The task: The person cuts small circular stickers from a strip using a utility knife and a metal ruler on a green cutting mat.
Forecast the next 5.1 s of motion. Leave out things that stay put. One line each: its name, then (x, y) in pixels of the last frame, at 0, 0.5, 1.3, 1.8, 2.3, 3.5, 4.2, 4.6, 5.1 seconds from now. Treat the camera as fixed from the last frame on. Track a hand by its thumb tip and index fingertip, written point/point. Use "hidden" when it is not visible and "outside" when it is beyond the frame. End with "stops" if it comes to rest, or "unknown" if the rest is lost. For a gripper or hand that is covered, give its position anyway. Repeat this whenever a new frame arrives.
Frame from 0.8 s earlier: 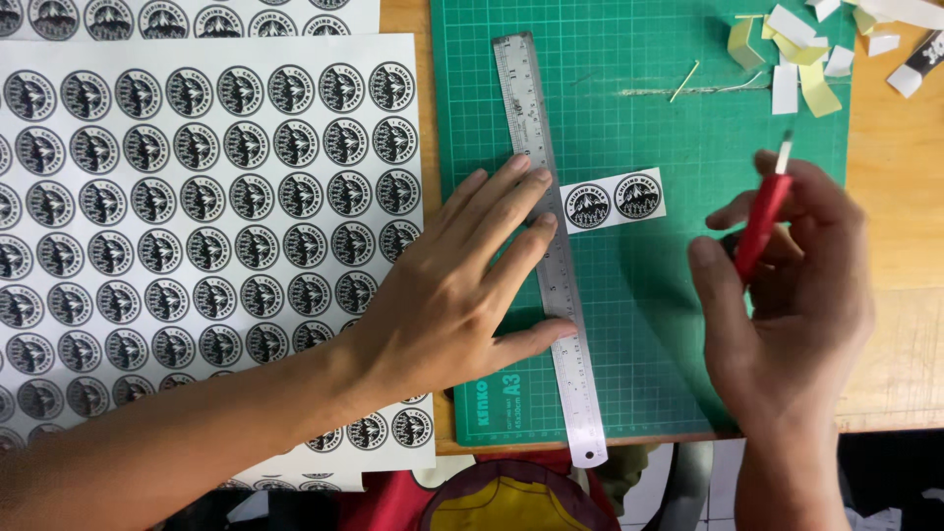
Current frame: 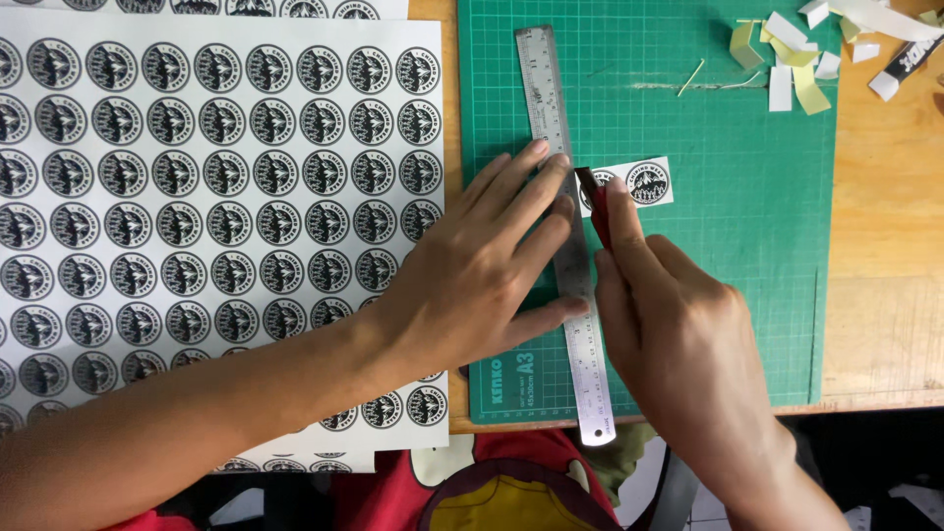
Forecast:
red utility knife: (600, 215) (603, 270) (725, 219) (752, 251) stops
white strip with two round stickers: (625, 186) (625, 186) (625, 186) (625, 186) (618, 185) (607, 165) (761, 24) outside outside
metal ruler: (566, 236) (565, 238) (560, 257) (562, 260) (561, 260) (563, 266) (565, 275) stops
left hand: (596, 304)/(561, 222) (595, 303)/(567, 211) (596, 316)/(557, 223) (595, 315)/(565, 230) (593, 315)/(565, 230) (577, 275)/(562, 225) (579, 281)/(571, 204) (580, 279)/(581, 207) (589, 282)/(596, 211)
right hand: (610, 264)/(607, 186) (606, 328)/(616, 252) (692, 231)/(718, 176) (650, 215)/(676, 168) (652, 194)/(670, 170) (633, 132)/(638, 123) (743, 10)/(738, 38) outside/(824, 23) outside

